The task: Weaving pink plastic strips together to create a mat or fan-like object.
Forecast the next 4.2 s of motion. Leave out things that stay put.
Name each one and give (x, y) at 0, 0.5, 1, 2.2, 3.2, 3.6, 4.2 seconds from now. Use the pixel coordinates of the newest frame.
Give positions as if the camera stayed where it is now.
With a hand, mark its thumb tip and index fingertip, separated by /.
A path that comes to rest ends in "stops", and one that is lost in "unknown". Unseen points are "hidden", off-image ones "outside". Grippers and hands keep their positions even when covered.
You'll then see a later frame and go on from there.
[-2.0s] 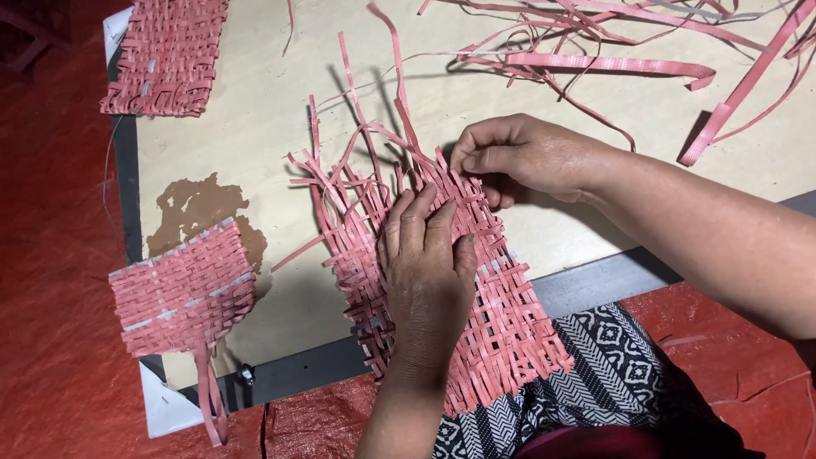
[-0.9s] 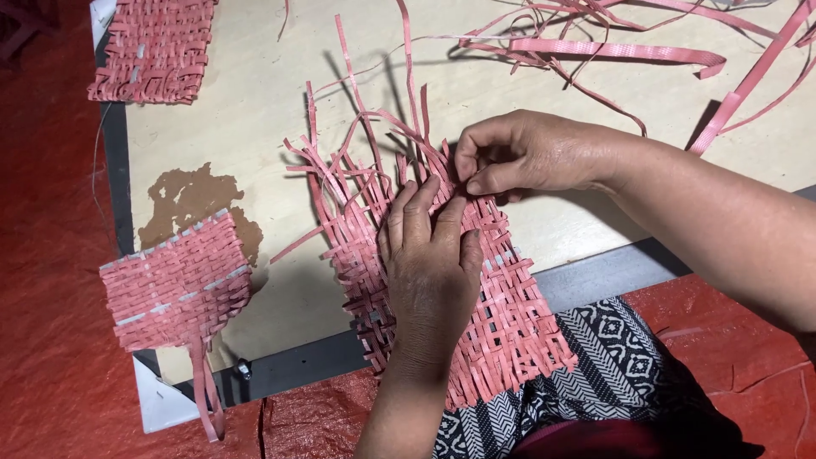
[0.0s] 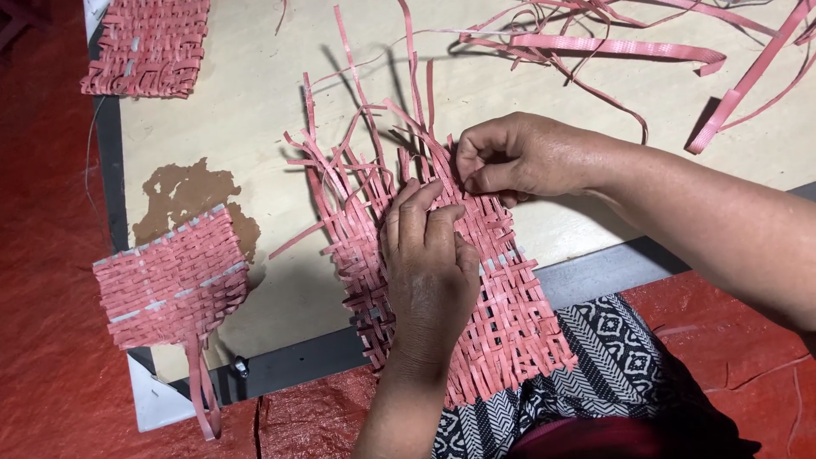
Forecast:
left hand: (449, 239)/(460, 214) (456, 243)/(467, 207) (453, 241)/(462, 203) (457, 235)/(459, 201) (459, 231)/(454, 197) (460, 233)/(456, 205) (458, 233)/(458, 205)
right hand: (467, 191)/(467, 188) (473, 184)/(470, 189) (481, 194)/(466, 192) (457, 164)/(454, 166) (472, 186)/(452, 182) (475, 192)/(452, 191) (474, 181)/(479, 188)

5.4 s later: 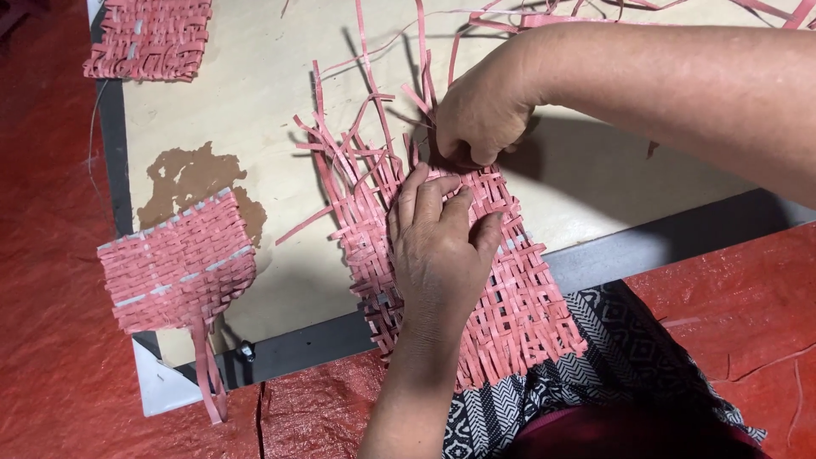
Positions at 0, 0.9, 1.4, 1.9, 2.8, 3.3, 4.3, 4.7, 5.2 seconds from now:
right hand: (485, 154)/(494, 161) (482, 170)/(478, 173) (498, 164)/(477, 155) (504, 175)/(473, 172) (505, 148)/(475, 153) (496, 173)/(470, 173) (493, 166)/(481, 158) (495, 166)/(486, 150) (486, 176)/(493, 175)

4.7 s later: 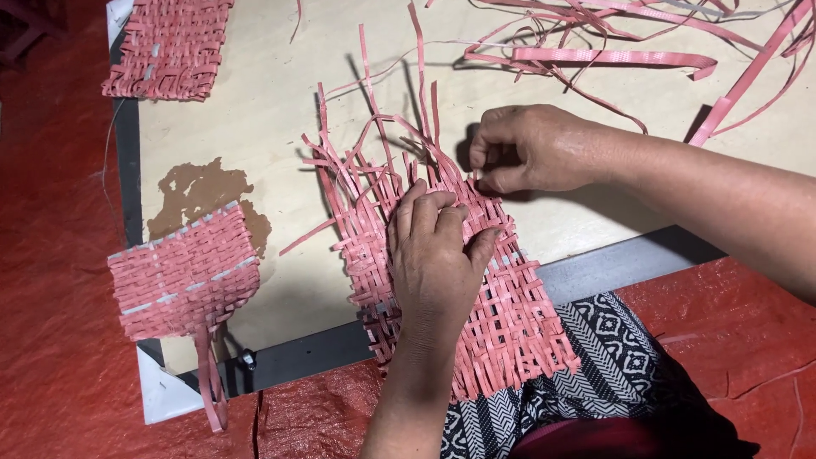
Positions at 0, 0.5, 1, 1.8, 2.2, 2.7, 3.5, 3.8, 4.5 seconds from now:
right hand: (492, 184)/(483, 168) (483, 193)/(490, 192) (479, 205)/(476, 194) (481, 187)/(480, 187) (483, 188)/(471, 184) (477, 181)/(473, 178) (482, 195)/(472, 188) (476, 191)/(470, 187) (482, 183)/(474, 182)

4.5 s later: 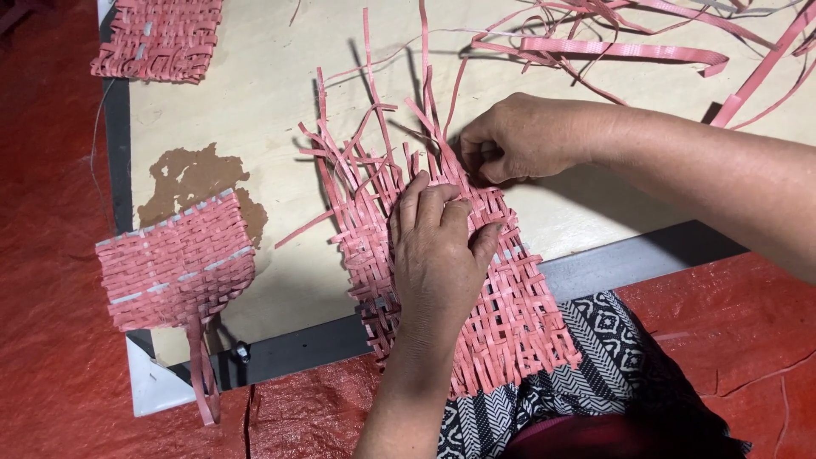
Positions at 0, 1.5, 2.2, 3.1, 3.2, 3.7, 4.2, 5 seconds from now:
left hand: (498, 225)/(467, 207) (502, 227)/(473, 197) (501, 226)/(476, 193) (497, 226)/(471, 194) (494, 224)/(472, 198) (458, 221)/(460, 214) (464, 214)/(461, 197) (468, 218)/(467, 204)
right hand: (484, 175)/(476, 174) (485, 171)/(477, 174) (486, 170)/(481, 168) (507, 162)/(491, 165) (494, 134)/(489, 142) (454, 154)/(455, 158) (458, 129)/(459, 145) (455, 158)/(455, 155)

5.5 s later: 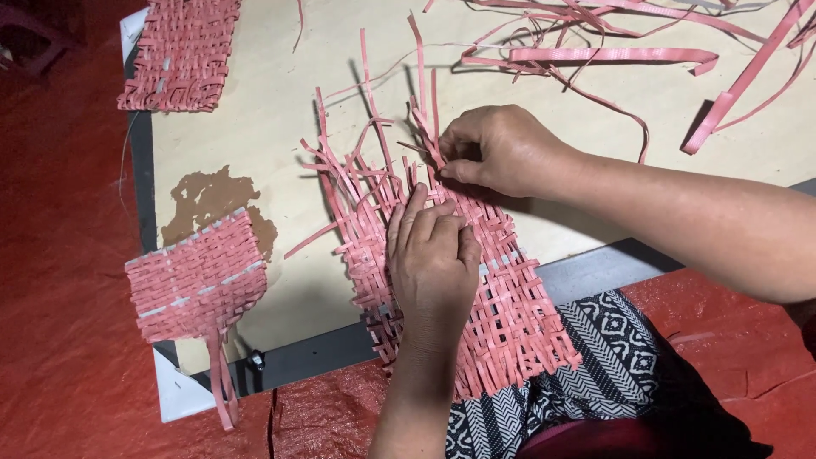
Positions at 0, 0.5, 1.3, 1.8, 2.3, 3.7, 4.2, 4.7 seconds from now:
left hand: (464, 228)/(463, 225) (466, 229)/(465, 233) (454, 231)/(456, 222) (439, 237)/(442, 234) (450, 240)/(440, 241) (451, 238)/(440, 239) (459, 239)/(441, 234) (462, 237)/(443, 234)
right hand: (446, 173)/(450, 159) (448, 166)/(454, 164) (456, 192)/(439, 207) (457, 212)/(449, 219) (468, 185)/(468, 183) (466, 197)/(465, 192) (468, 208)/(469, 202) (465, 201)/(467, 198)

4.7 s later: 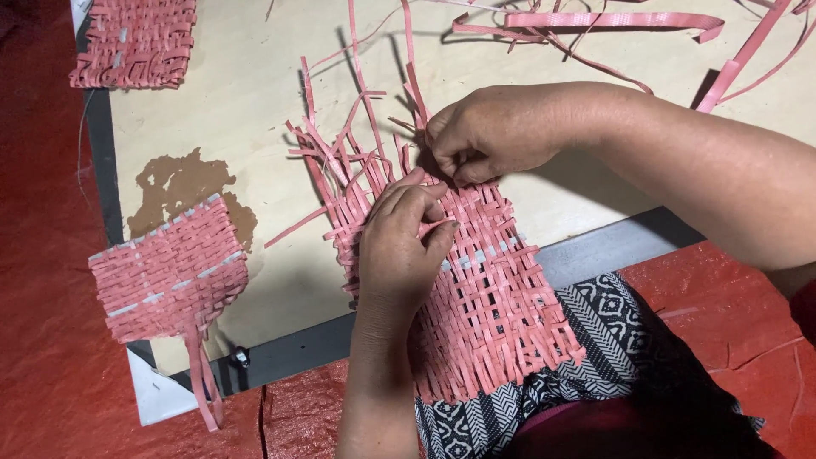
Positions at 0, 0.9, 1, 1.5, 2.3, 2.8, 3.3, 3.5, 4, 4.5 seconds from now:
left hand: (457, 224)/(436, 222) (449, 224)/(437, 226) (446, 223)/(436, 227) (447, 223)/(436, 232) (443, 223)/(434, 230) (456, 233)/(433, 190) stops
right hand: (459, 186)/(461, 183) (466, 188)/(468, 178) (468, 183)/(467, 178) (462, 185)/(465, 174) (468, 192)/(472, 183) (454, 171)/(460, 167) (434, 111)/(460, 123) (444, 129)/(448, 140) (467, 174)/(464, 176) (461, 175)/(463, 179)

